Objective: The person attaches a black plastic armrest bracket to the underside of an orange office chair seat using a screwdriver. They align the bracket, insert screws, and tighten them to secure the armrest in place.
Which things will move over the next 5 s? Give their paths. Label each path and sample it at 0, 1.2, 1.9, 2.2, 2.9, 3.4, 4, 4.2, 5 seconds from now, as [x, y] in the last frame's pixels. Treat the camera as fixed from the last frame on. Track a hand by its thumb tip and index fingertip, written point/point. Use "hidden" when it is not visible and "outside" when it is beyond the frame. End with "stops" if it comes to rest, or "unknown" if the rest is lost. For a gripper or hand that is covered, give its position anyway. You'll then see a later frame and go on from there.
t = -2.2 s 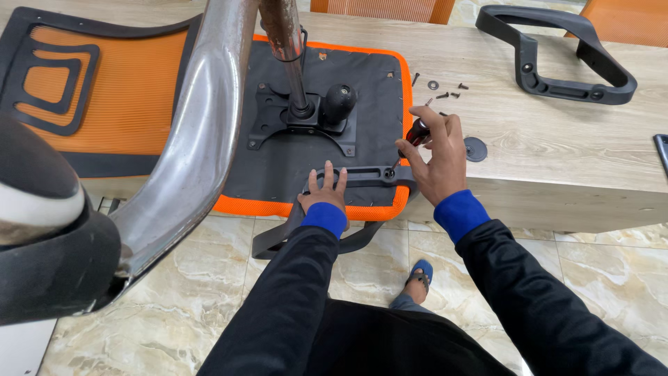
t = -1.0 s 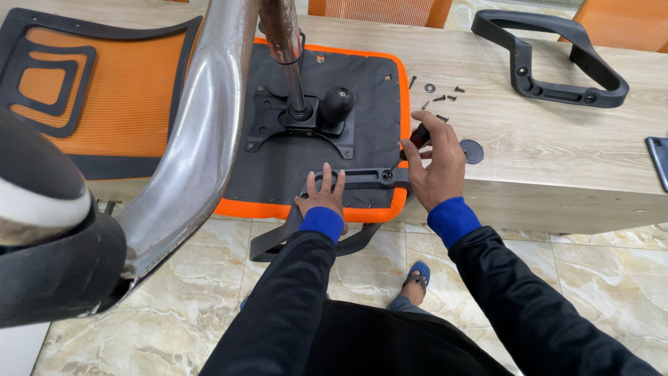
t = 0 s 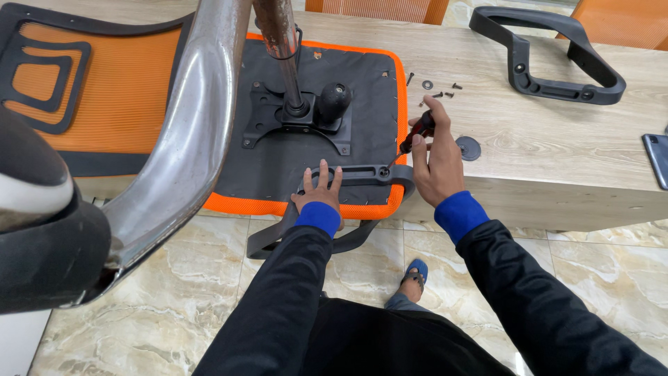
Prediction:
right hand: [416, 134]/[427, 98] [407, 142]/[421, 102] [410, 139]/[422, 106] [408, 143]/[422, 116] [413, 148]/[427, 117] [427, 135]/[442, 102] [412, 141]/[425, 113] [419, 142]/[429, 110] [417, 146]/[425, 113]

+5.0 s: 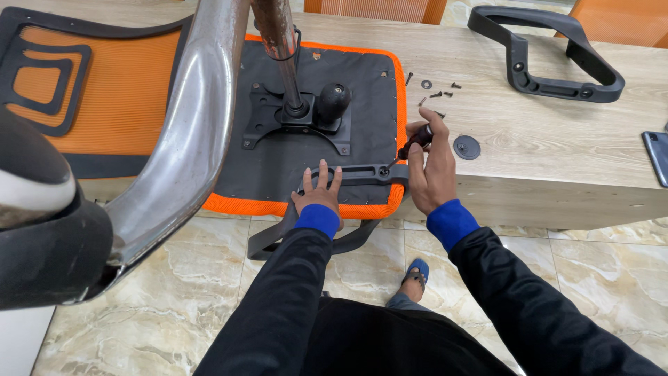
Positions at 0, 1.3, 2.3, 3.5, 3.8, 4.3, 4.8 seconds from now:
screwdriver with dark red and black handle: [411, 145] [407, 138] [420, 139] [416, 137] [418, 141] [421, 140] [426, 137]
right hand: [414, 145]/[422, 113] [408, 140]/[412, 104] [423, 144]/[435, 107] [420, 137]/[428, 102] [422, 139]/[425, 107] [426, 141]/[432, 106] [427, 137]/[438, 105]

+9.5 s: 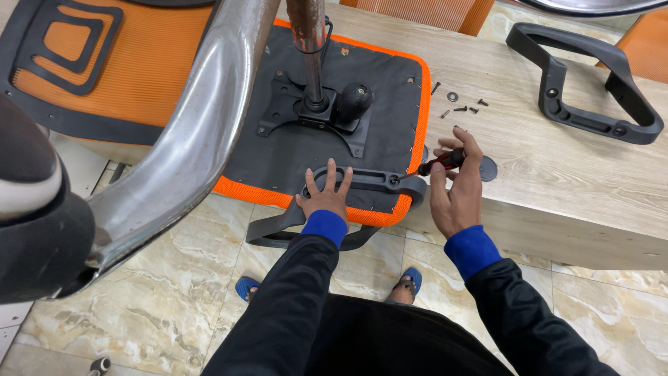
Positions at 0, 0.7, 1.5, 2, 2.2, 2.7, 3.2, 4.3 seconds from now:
right hand: [437, 162]/[458, 128] [436, 152]/[449, 127] [432, 154]/[444, 125] [427, 160]/[439, 136] [441, 160]/[456, 128] [434, 163]/[455, 129] [447, 160]/[466, 126] [444, 159]/[459, 130]

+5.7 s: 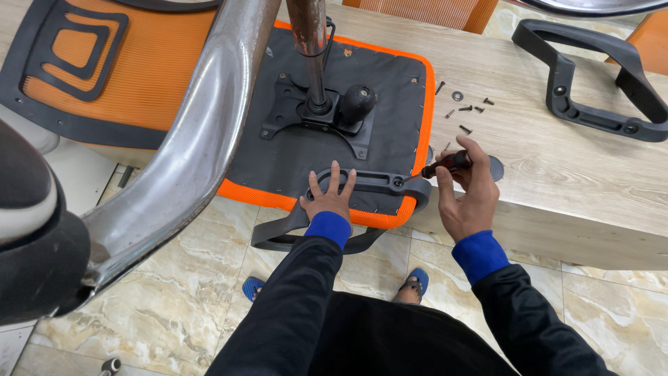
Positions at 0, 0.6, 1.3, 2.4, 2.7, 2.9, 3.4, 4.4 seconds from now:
right hand: [441, 167]/[460, 138] [448, 160]/[459, 130] [443, 158]/[457, 129] [434, 159]/[455, 131] [436, 160]/[455, 131] [451, 153]/[470, 117] [433, 150]/[449, 124] [441, 145]/[453, 117]

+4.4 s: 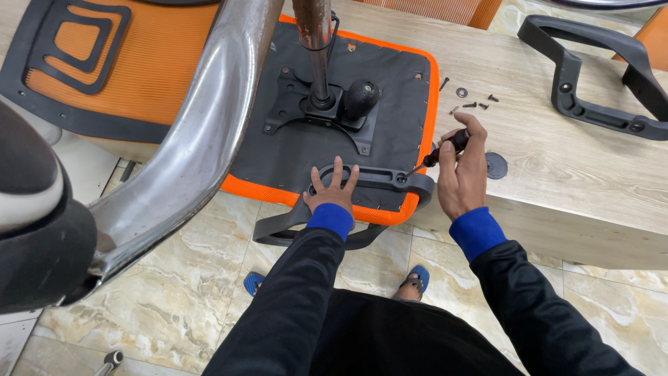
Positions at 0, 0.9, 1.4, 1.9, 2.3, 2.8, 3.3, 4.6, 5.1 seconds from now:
screwdriver with dark red and black handle: [439, 153] [436, 151] [439, 153] [427, 145] [438, 149] [434, 152] [426, 153] stops
right hand: [445, 142]/[458, 114] [436, 141]/[450, 113] [445, 143]/[456, 111] [421, 135]/[430, 118] [440, 140]/[447, 120] [444, 117]/[435, 129] [424, 127]/[424, 147] [423, 108]/[425, 132] [438, 114]/[434, 132]

